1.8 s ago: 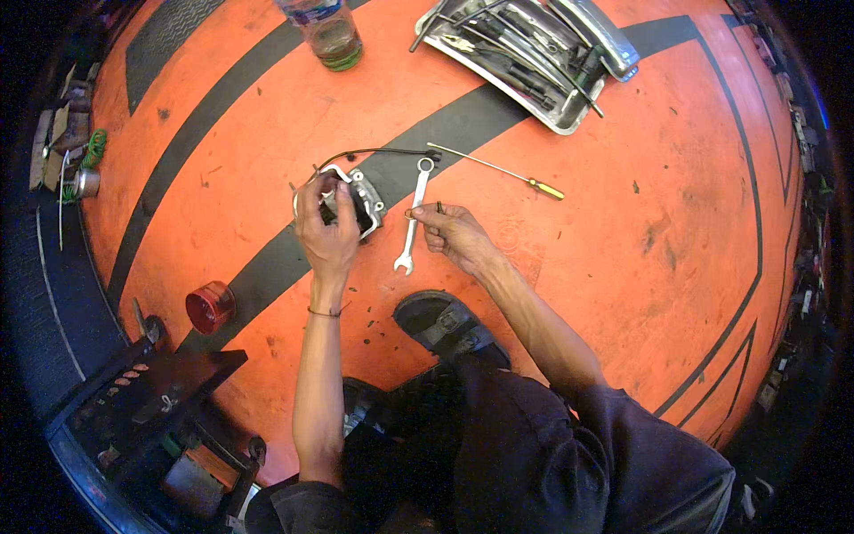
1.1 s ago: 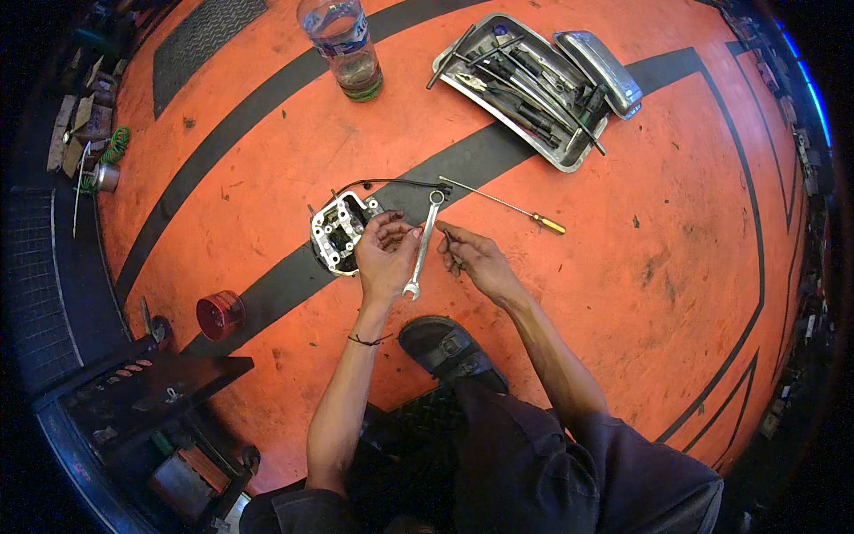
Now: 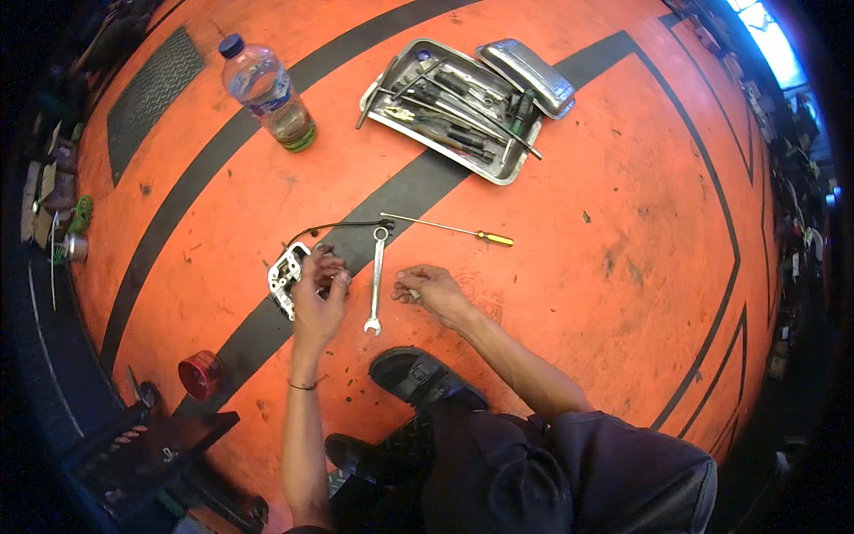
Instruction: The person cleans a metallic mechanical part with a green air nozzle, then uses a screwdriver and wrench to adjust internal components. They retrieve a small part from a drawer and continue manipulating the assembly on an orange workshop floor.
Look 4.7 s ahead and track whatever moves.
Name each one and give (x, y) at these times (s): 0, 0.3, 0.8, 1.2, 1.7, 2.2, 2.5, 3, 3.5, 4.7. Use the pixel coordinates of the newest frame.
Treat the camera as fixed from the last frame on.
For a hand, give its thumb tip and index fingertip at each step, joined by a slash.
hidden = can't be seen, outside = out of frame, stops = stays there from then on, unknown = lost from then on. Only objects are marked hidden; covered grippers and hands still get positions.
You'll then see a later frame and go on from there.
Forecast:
long yellow-handled screwdriver: (448, 227) (448, 227) (448, 227) (448, 227) (448, 227) (448, 227) (448, 227) (448, 227) (449, 229) (471, 239)
black tool cabinet door with stickers: (160, 457) (160, 457) (160, 457) (160, 457) (173, 512) (161, 482) (151, 497) (144, 506) stops
small dark metal engine part: (412, 292) (428, 328) (432, 332) (436, 335) (461, 284) (483, 229) (510, 205) (494, 168) hidden hidden
left hand: (337, 274)/(327, 250) (287, 211)/(284, 201) (298, 177)/(299, 170) (211, 375)/(203, 363) (228, 483)/(208, 472) (229, 522)/(203, 518) (219, 520)/(195, 513) (260, 430)/(237, 414) (264, 399)/(257, 390) (239, 461)/(239, 471)
right hand: (401, 272)/(399, 278) (416, 315)/(413, 326) (397, 322)/(395, 335) (428, 325)/(429, 341) (456, 291)/(457, 282) (482, 228)/(482, 220) (499, 206)/(503, 197) (493, 175)/(498, 162) (489, 235)/(496, 219) (482, 269)/(487, 270)

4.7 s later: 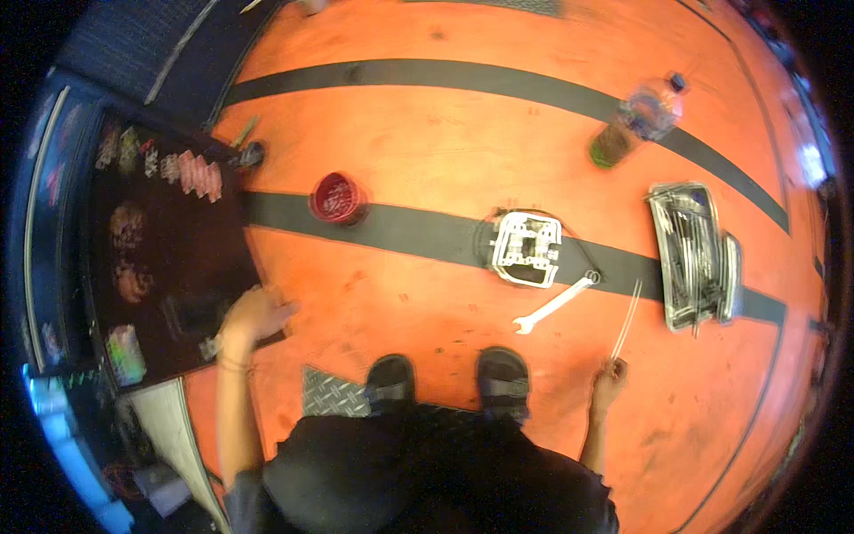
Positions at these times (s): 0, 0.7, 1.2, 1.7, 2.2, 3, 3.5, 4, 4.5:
silver engine cylinder head with black cable: (526, 248) (526, 248) (526, 248) (526, 249) (511, 247) (500, 265) stops
long yellow-handled screwdriver: (624, 331) (577, 304) (558, 292) (686, 255) (569, 346) (554, 330) (547, 337) (548, 344) (589, 319)
silver combination wrench: (556, 303) (556, 303) (572, 311) hidden hidden hidden hidden hidden hidden
left hand: (286, 302)/(270, 307) (338, 228)/(353, 207) (479, 231)/(483, 204) (492, 286)/(528, 210) (489, 287)/(492, 203) (495, 230)/(486, 215) (491, 231)/(484, 211) stops
right hand: (607, 355)/(607, 358) (556, 327)/(558, 337) (562, 330)/(565, 328) (677, 275)/(682, 278) (577, 384)/(577, 371) (558, 384)/(564, 345) (556, 368)/(553, 350) (560, 371)/(553, 358) (575, 368)/(587, 348)

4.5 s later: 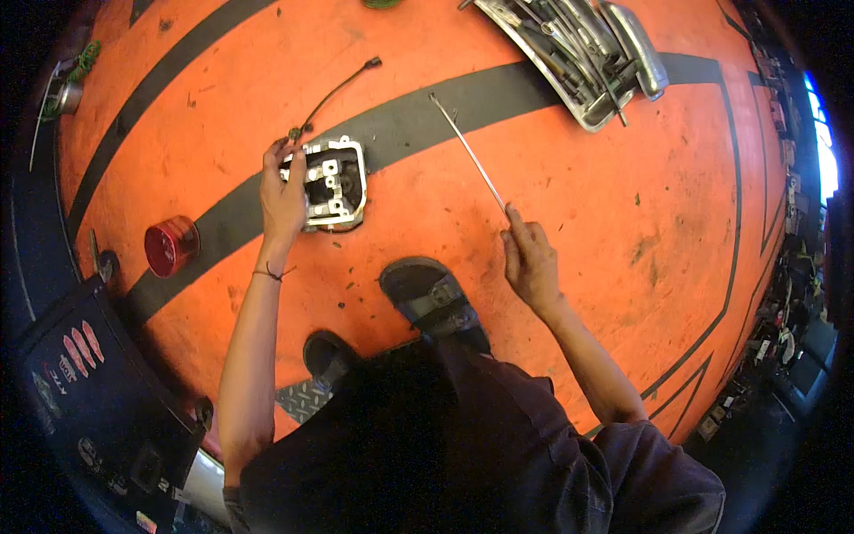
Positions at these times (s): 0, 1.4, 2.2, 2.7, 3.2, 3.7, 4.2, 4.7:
long yellow-handled screwdriver: (486, 176) (430, 223) (427, 200) (384, 131) (362, 104) (351, 80) (349, 91) (409, 97)
left hand: (301, 150)/(286, 139) (282, 189)/(278, 181) (290, 182)/(283, 176) (298, 173)/(291, 169) (299, 171)/(290, 166) (297, 174)/(289, 170) (295, 177)/(288, 174) (292, 180)/(285, 179)
right hand: (503, 238)/(506, 209) (463, 241)/(446, 227) (459, 207)/(453, 175) (374, 133)/(375, 121) (347, 145)/(351, 140) (341, 127)/(345, 126) (342, 140)/(346, 138) (368, 141)/(374, 141)

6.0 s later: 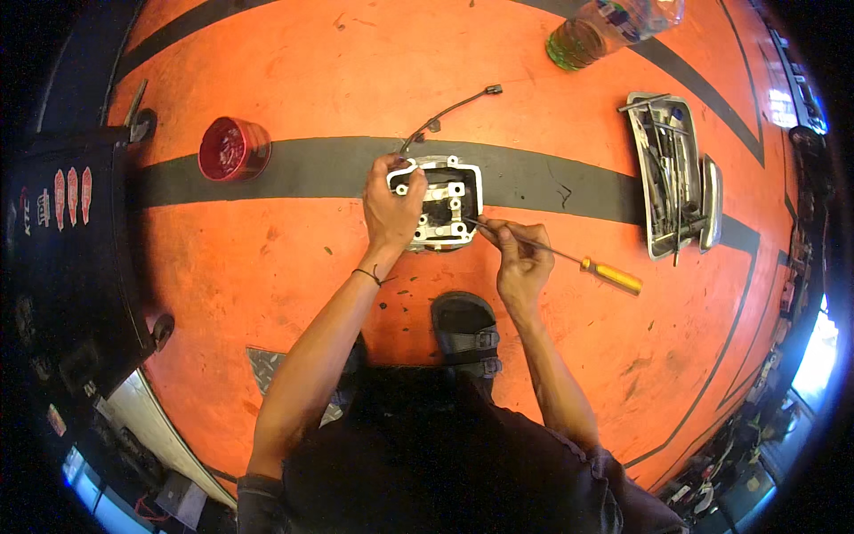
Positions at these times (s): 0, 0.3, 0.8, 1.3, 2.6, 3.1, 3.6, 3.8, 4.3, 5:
long yellow-handled screwdriver: (550, 250) (550, 239) (581, 263) (561, 278) (503, 243) (496, 230) (506, 251) (512, 242) (495, 249) (504, 249)
right hand: (501, 228)/(502, 230) (492, 223)/(495, 225) (554, 248)/(536, 244) (532, 263)/(518, 250) (469, 224)/(460, 221) (465, 235)/(456, 222) (468, 229)/(455, 224) (467, 238)/(458, 222) (465, 220)/(454, 220) (469, 228)/(456, 224)

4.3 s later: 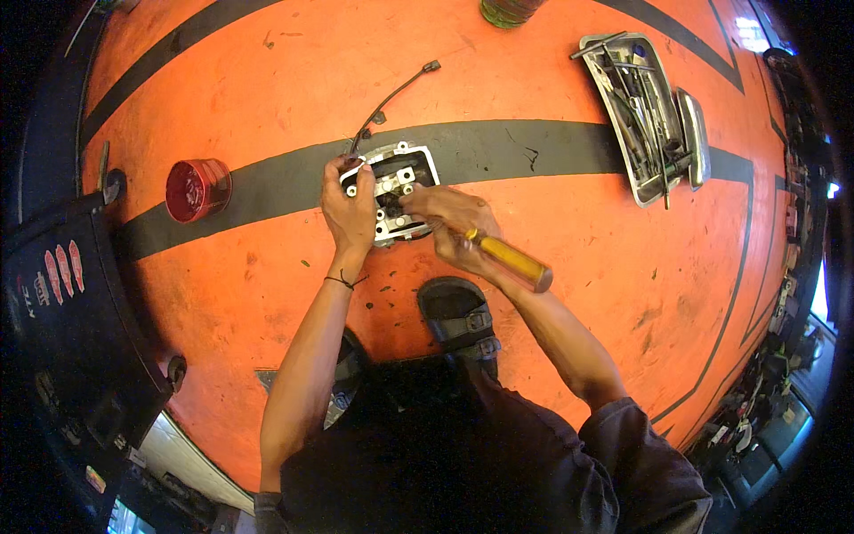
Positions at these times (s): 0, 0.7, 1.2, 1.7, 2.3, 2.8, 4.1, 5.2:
silver engine cylinder head with black cable: (398, 194) (397, 194) (406, 188) (413, 187) stops
long yellow-handled screwdriver: (460, 230) (470, 227) (470, 270) (502, 235) (490, 221) (509, 201) (486, 247) (496, 210)
left hand: (365, 167)/(352, 160) (366, 165)/(355, 159) (372, 167)/(358, 165) (378, 177)/(361, 179) (378, 177)/(356, 178) (380, 176)/(359, 176) (383, 176)/(362, 175) (387, 180)/(366, 180)
right hand: (423, 207)/(412, 209) (430, 214)/(415, 212) (434, 234)/(424, 213) (444, 211)/(437, 205) (435, 208)/(427, 201) (442, 199)/(431, 196) (449, 222)/(429, 215) (445, 212)/(433, 207)

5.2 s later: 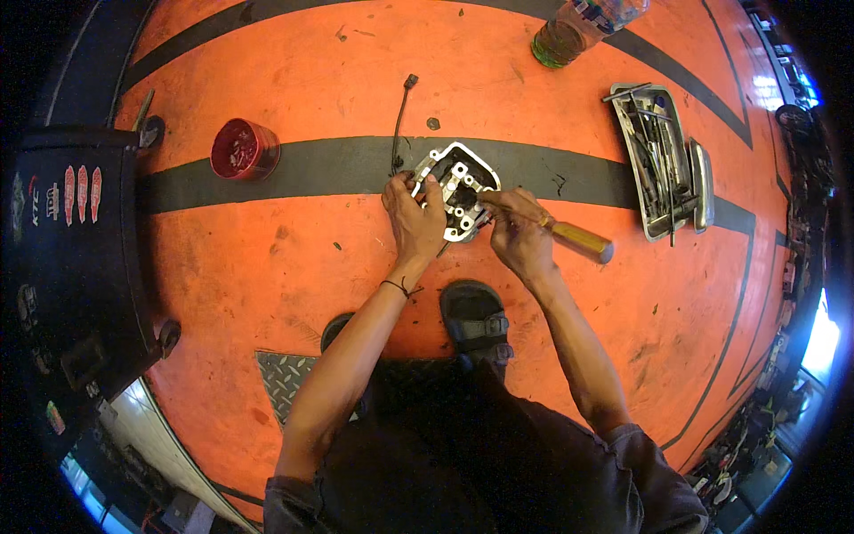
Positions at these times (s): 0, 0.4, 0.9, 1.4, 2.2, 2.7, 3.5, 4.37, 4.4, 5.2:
silver engine cylinder head with black cable: (458, 191) (459, 190) (460, 194) (453, 221) (454, 222) (458, 222) (462, 224) (460, 224) (461, 223) (462, 233)
long yellow-handled screwdriver: (531, 218) (532, 210) (607, 277) (572, 328) (533, 295) (545, 262) (535, 294) (556, 271) (558, 268) (551, 297)
left hand: (434, 179)/(412, 178) (459, 206)/(427, 153) (451, 233)/(451, 159) (454, 264)/(412, 217) (452, 274)/(412, 188) (451, 266)/(435, 175) (466, 268)/(427, 185) (464, 268)/(427, 186) (465, 267)/(429, 186) (463, 278)/(434, 189)
right hand: (485, 215)/(477, 207) (486, 207)/(479, 203) (574, 271)/(568, 249) (550, 279)/(518, 280) (473, 299)/(495, 239) (507, 313)/(523, 226) (588, 332)/(552, 340) (587, 280)/(569, 308) (593, 269)/(576, 299) (570, 312)/(549, 328)

